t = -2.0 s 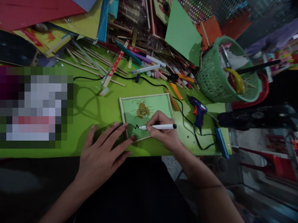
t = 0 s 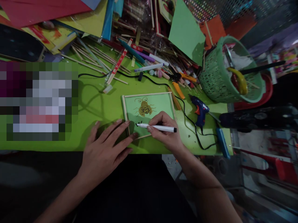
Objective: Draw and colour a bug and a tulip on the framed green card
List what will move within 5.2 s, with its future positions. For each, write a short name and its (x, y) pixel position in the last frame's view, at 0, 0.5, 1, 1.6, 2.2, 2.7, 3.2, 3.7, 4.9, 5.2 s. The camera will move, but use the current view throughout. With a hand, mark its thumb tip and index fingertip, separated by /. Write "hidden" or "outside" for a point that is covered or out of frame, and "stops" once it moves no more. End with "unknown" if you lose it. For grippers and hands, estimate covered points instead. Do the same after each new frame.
white marker with black tip: (157, 127) (156, 127) (159, 126) (157, 126) (156, 127) (155, 127) (154, 128) (156, 129) (164, 126) (165, 124)
right hand: (147, 129)/(152, 127) (146, 127)/(150, 126) (149, 125)/(154, 124) (146, 127)/(151, 125) (146, 127)/(150, 126) (145, 128)/(149, 126) (145, 129)/(149, 127) (145, 131)/(151, 130) (154, 124)/(159, 125) (155, 122)/(160, 123)

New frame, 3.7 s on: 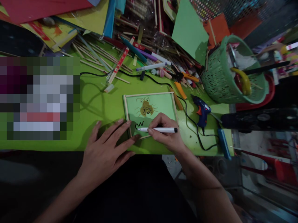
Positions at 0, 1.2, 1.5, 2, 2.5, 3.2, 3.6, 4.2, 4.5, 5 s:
white marker with black tip: (158, 129) (166, 126) (167, 124) (164, 124) (166, 125) (169, 124) (170, 124) (162, 129) stops
left hand: (132, 148)/(138, 137) (133, 148)/(137, 137) (133, 148)/(137, 137) (132, 148)/(138, 136) (133, 148)/(137, 137) (130, 146)/(136, 137) (129, 141)/(133, 138) stops
right hand: (147, 131)/(153, 130) (156, 124)/(161, 125) (157, 122)/(162, 124) (154, 121)/(160, 123) (156, 123)/(161, 125) (159, 122)/(164, 123) (161, 125)/(161, 121) (151, 132)/(156, 130) (151, 129)/(156, 129) (151, 129)/(157, 129)

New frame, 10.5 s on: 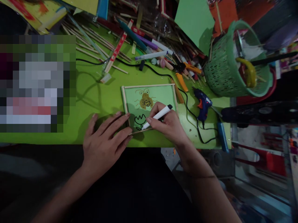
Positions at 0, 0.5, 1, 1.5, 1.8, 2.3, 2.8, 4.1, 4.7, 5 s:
white marker with black tip: (157, 117) (164, 118) (162, 119) (166, 116) (163, 118) (162, 117) (163, 118) (163, 119) (159, 121) (157, 121)
right hand: (144, 120)/(152, 121) (151, 120)/(158, 120) (149, 121)/(156, 121) (154, 117)/(161, 119) (150, 120)/(158, 121) (150, 118)/(157, 119) (151, 120)/(158, 121) (151, 122)/(157, 122) (147, 124)/(153, 123) (146, 124)/(151, 122)

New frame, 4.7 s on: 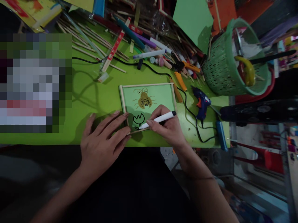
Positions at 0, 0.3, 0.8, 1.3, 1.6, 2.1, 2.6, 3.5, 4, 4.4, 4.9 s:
white marker with black tip: (157, 120) (156, 120) (167, 115) (187, 122) (186, 125) (198, 123) (230, 83) (224, 89) (222, 94) (215, 90) (208, 90)
wood-framed green card: (148, 107) (148, 107) (148, 107) (148, 107) (148, 107) (155, 109) (167, 92) (149, 110) (149, 113) (150, 118) (150, 118)
left hand: (126, 134)/(130, 131) (126, 134)/(130, 131) (126, 134)/(130, 130) (127, 105)/(131, 91) (128, 88)/(127, 85) (138, 74)/(138, 77) (145, 54)/(141, 45) (143, 83)/(139, 84) (141, 86)/(138, 88) (142, 82)/(138, 85) (140, 65)/(134, 61)
right hand: (145, 123)/(152, 123) (144, 123)/(150, 122) (160, 115)/(162, 114) (181, 124)/(177, 118) (184, 128)/(176, 121) (199, 126)/(189, 116) (208, 89)/(220, 77) (223, 88)/(216, 78) (220, 92)/(214, 80) (221, 93)/(208, 88) (212, 97)/(208, 86)

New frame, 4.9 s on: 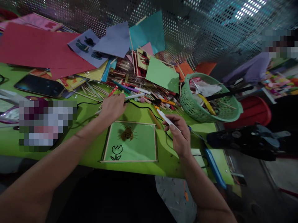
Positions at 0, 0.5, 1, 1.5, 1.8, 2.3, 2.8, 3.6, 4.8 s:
white marker with black tip: (168, 120) (167, 122) (164, 122) (166, 120) (166, 120) (164, 120) (163, 121) (164, 127) (132, 107)
black marker cap: (127, 104) (126, 105) (137, 110) (144, 110) (143, 111) (145, 109) (148, 112) (149, 117) (123, 101)
brown-orange marker: (155, 120) (155, 120) (155, 120) (155, 120) (155, 120) (155, 120) hidden hidden (163, 119)
left hand: (127, 103)/(124, 101) (125, 107)/(123, 106) (134, 110)/(133, 110) (141, 112)/(144, 107) (142, 110)/(143, 109) (147, 107)/(150, 104) (149, 110)/(149, 108) (152, 114)/(150, 114) (122, 120)/(123, 120)
right hand: (170, 125)/(168, 117) (170, 124)/(166, 117) (169, 125)/(164, 119) (171, 122)/(166, 117) (171, 121)/(166, 117) (170, 123)/(165, 117) (168, 125)/(162, 119) (163, 128)/(160, 125) (160, 122)/(158, 114)

